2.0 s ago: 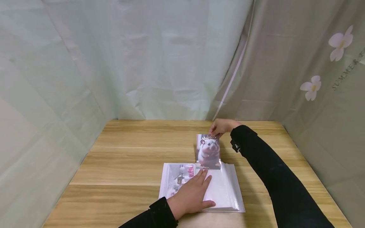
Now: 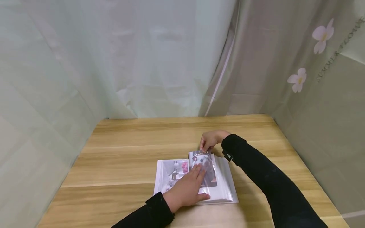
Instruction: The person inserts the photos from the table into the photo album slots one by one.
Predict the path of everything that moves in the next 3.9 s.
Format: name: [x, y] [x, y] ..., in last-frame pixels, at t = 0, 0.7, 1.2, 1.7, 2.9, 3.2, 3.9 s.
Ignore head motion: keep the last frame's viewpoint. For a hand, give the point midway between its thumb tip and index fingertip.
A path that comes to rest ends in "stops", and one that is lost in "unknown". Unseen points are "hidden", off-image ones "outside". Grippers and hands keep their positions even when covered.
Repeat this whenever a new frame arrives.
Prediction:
white hamster photo: [203, 168] [203, 169] [203, 170] [204, 175] [205, 177] [205, 177] [208, 178]
right hand: [198, 153] [192, 152] [191, 153] [192, 156] stops

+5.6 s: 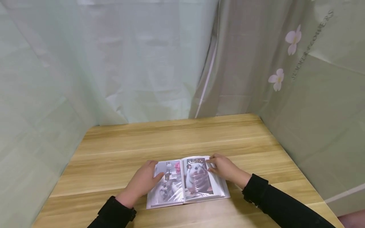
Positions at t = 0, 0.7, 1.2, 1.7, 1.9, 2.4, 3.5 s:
pale photo with pink flowers: [170, 182] [170, 181] [168, 181] [171, 176] [174, 175] hidden hidden
white photo album: [187, 181] [186, 181] [186, 181] [188, 178] [190, 178] [195, 177] [200, 177]
left hand: [154, 169] [146, 171] [146, 171] [153, 169] [161, 172] [180, 178] [191, 188]

